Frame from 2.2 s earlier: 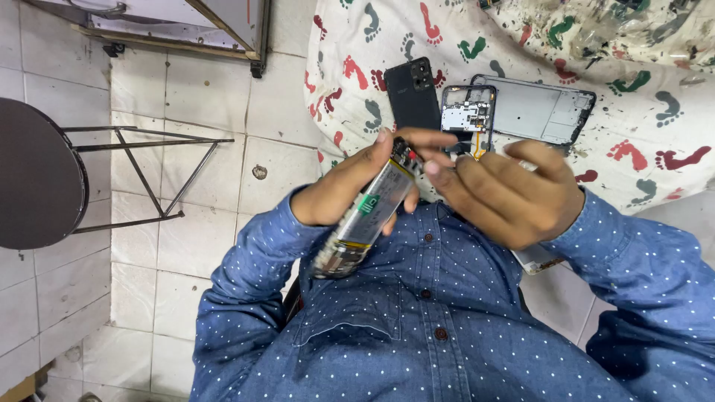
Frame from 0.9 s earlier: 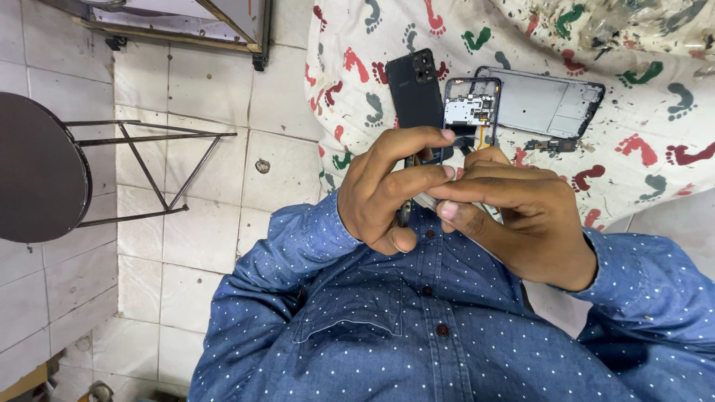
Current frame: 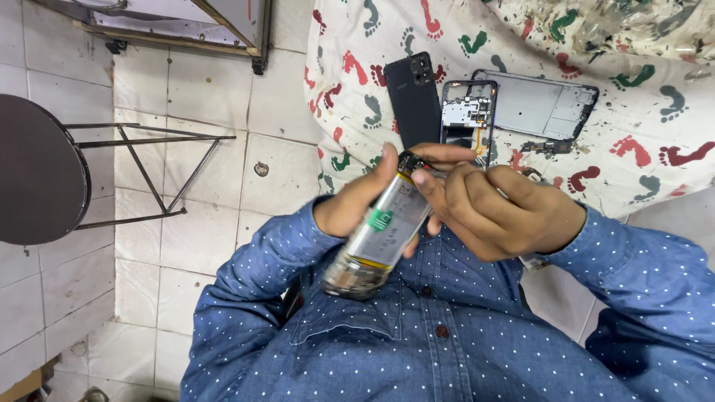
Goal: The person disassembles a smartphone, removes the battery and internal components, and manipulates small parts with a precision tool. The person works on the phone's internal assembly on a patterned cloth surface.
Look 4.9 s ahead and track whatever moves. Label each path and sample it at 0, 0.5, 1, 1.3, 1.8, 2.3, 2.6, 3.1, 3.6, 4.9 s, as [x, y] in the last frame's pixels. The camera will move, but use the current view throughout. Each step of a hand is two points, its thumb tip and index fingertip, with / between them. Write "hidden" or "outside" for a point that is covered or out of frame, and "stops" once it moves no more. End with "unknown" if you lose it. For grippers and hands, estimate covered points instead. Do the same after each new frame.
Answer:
opened smartphone chassis: [378, 227] [398, 206] [402, 202] [401, 203] [354, 229] [374, 206] [329, 188] [388, 194] [304, 159] [337, 166]
silver phone battery with green tab: [387, 221] [399, 200] [404, 203] [403, 204] [365, 225] [379, 201] [329, 180] [388, 193] [303, 157] [338, 163]
small circuit board with red port: [410, 163] hidden hidden hidden [411, 180] [391, 143] [321, 119] [383, 147] [269, 118] [317, 122]
flat silver metal tool: [427, 192] [429, 187] [426, 197] [421, 195] [446, 190] [477, 156] [482, 153] hidden hidden hidden
left hand: [385, 138]/[469, 158] [380, 212]/[439, 145] [395, 229]/[445, 154] [399, 225]/[444, 153] [386, 137]/[463, 165] [341, 118]/[438, 120] [265, 111]/[357, 93] [341, 139]/[414, 123] [229, 133]/[281, 92] [279, 127]/[334, 96]
right hand: [444, 194]/[421, 171] [446, 199]/[436, 171] [440, 209]/[424, 182] [434, 211]/[425, 184] [456, 197]/[432, 187] [484, 168]/[484, 142] [492, 163]/[485, 139] [476, 181]/[472, 170] [403, 150]/[403, 132] [525, 123]/[530, 115]

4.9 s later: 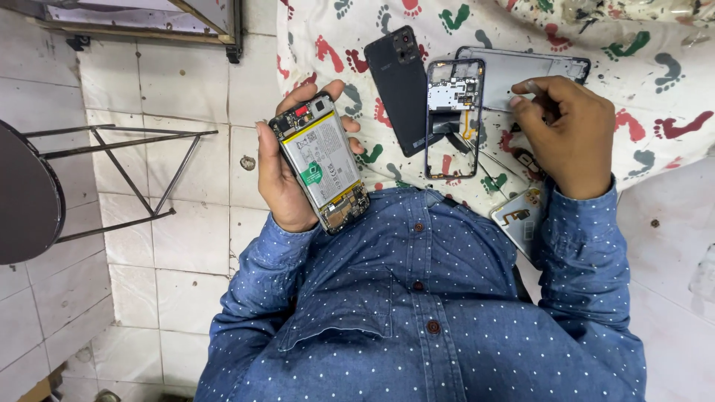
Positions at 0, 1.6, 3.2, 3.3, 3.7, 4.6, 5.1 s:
opened smartphone chassis: [320, 163] [369, 162] [359, 159] [364, 161] [406, 183] [422, 217] [418, 222]
silver phone battery with green tab: [321, 160] [371, 160] [360, 153] [365, 156] [407, 178] [422, 217] [418, 221]
small circuit board with red port: [295, 117] [356, 114] [343, 104] [351, 104] [401, 125] [436, 170] [429, 178]
left hand: [254, 126]/[311, 88] [312, 115]/[378, 95] [306, 102]/[367, 78] [312, 99]/[376, 80] [353, 112]/[432, 105] [397, 158]/[465, 160] [403, 188]/[456, 167]

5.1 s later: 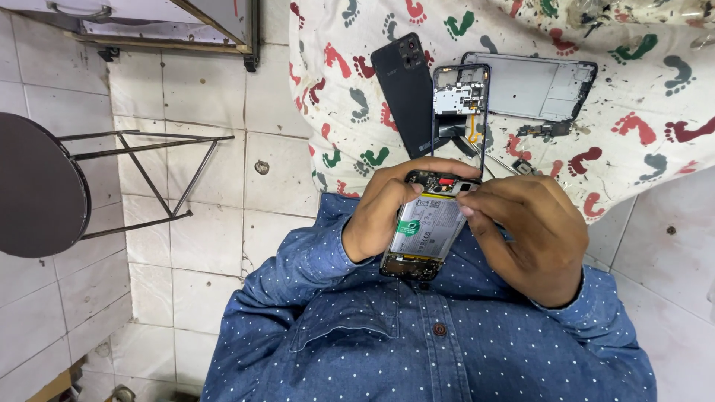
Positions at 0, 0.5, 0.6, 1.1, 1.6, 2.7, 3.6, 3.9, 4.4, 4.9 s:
precision screwdriver with ribbed handle: hidden hidden hidden hidden hidden [481, 201] [473, 206] [457, 210] [470, 204] [464, 206]
left hand: [412, 193]/[465, 173] [411, 185]/[465, 176] [411, 183]/[462, 179] [410, 181]/[462, 189] [413, 182]/[463, 186] [409, 202]/[446, 146] [408, 200]/[444, 154] [407, 197]/[437, 152] [403, 203]/[441, 156] [398, 195]/[439, 156]
right hand: [467, 209]/[469, 199] [461, 214]/[461, 200] [459, 217]/[460, 204] [458, 219]/[460, 209] [460, 220]/[462, 210] [455, 211]/[450, 193] [443, 210]/[439, 195] [439, 218]/[430, 201] [456, 216]/[442, 196] [461, 220]/[432, 194]

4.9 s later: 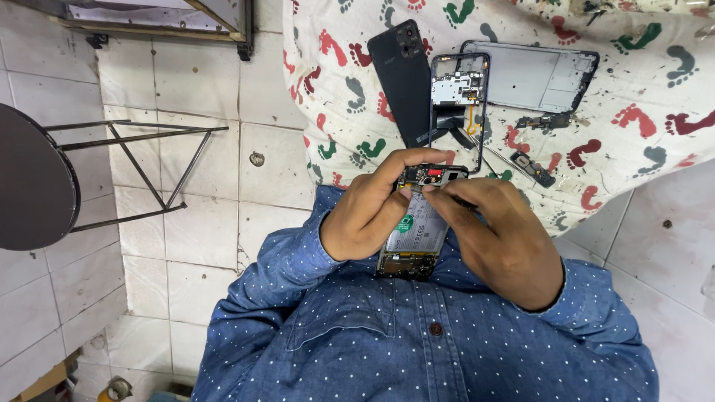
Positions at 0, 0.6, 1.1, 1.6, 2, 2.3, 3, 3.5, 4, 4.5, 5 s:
precision screwdriver with ribbed handle: [463, 203] [454, 198] [465, 207] [467, 207] [470, 207] [473, 209] [481, 213] [493, 200] [465, 231] [455, 234] [448, 248]
left hand: [395, 192]/[438, 152] [404, 186]/[429, 138] [402, 187]/[432, 141] [412, 185]/[430, 166] [424, 199]/[432, 158] [421, 199]/[424, 126] [425, 197]/[427, 125] [428, 205]/[440, 154] [396, 200]/[448, 146] [406, 177]/[457, 171] [404, 164]/[446, 169]
right hand: [459, 217]/[430, 191] [447, 212]/[420, 187] [442, 204]/[426, 191] [470, 202]/[451, 183] [431, 198]/[455, 161] [437, 186]/[450, 168] [444, 190]/[434, 172] [452, 188]/[444, 178] [431, 221]/[434, 193] [433, 212]/[436, 204] [432, 237]/[432, 225]

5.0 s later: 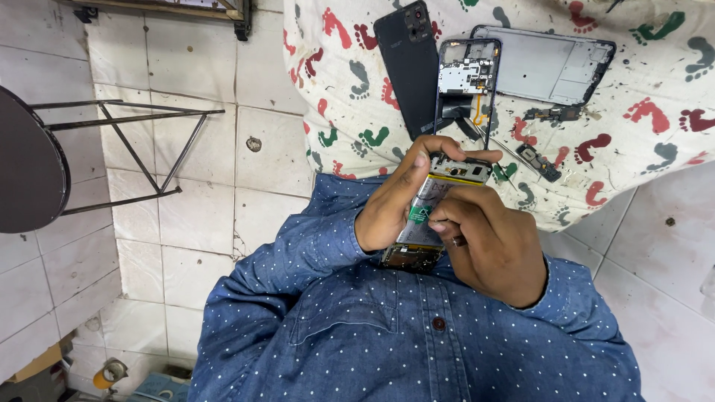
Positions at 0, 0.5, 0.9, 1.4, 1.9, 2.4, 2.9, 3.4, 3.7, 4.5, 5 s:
silver phone battery with green tab: [429, 212] [431, 204] [426, 199] [432, 203] [432, 212] [432, 215] [431, 216] [431, 217] [432, 218] [436, 218] [446, 220]
small circuit board with red port: hidden hidden hidden [439, 175] [431, 212] [438, 217] [439, 219] [439, 222] [438, 225] [445, 240] [454, 245]
precision screwdriver with ribbed handle: [457, 239] [463, 291] [484, 303] [515, 225] [497, 226] [484, 198] [481, 200] [482, 203] [483, 206] [494, 201] [501, 207]
left hand: [416, 151]/[459, 158] [406, 140]/[448, 145] [402, 135]/[442, 138] [394, 146]/[459, 138] [387, 151]/[466, 148] [416, 162]/[472, 151] [422, 166]/[469, 157] [422, 171]/[469, 163] [420, 171]/[470, 164] [411, 184]/[467, 159] [432, 212]/[462, 187]
right hand: [440, 228]/[441, 215] [446, 280]/[438, 269] [451, 299]/[448, 285] [463, 205]/[481, 176] [463, 207]/[460, 188] [455, 178]/[463, 170] [457, 175]/[464, 171] [457, 177]/[465, 175] [458, 177]/[466, 179] [465, 178]/[474, 176] [469, 180]/[478, 177]

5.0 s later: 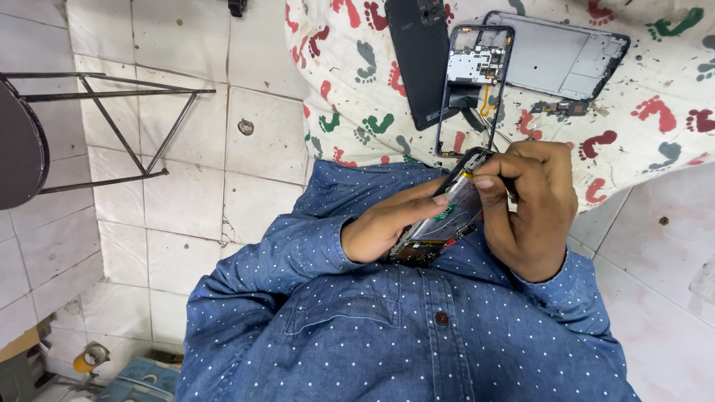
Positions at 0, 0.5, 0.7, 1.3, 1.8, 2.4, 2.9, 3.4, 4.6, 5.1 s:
opened smartphone chassis: [442, 208] [445, 210] [445, 210] [450, 210] [453, 206] [445, 192] [445, 194] [444, 191] [447, 174] [444, 174]
silver phone battery with green tab: [452, 210] [456, 212] [457, 213] [464, 211] [472, 209] [475, 215] [483, 221] [542, 208] hidden [503, 187]
small circuit board with red port: [459, 236] [460, 239] [460, 239] [463, 241] [460, 243] hidden hidden [390, 139] hidden hidden
precision screwdriver with ribbed handle: [512, 199] [516, 205] [518, 205] [524, 205] hidden hidden [584, 235] [648, 238] hidden hidden
left hand: [440, 201]/[471, 177] [440, 210]/[474, 185] [432, 219]/[464, 194] [440, 220]/[466, 193] [438, 215]/[477, 191] [422, 199]/[454, 170] [426, 190]/[455, 167] [426, 181]/[464, 163] [406, 148]/[468, 168] [407, 140]/[473, 151]
right hand: [481, 170]/[490, 167] [486, 176]/[497, 171] [486, 176]/[498, 171] [496, 173]/[507, 175] [506, 206]/[542, 174] [491, 220]/[499, 199] [535, 212]/[545, 208] [590, 203]/[601, 203] [477, 166]/[488, 150] [519, 161]/[512, 152]

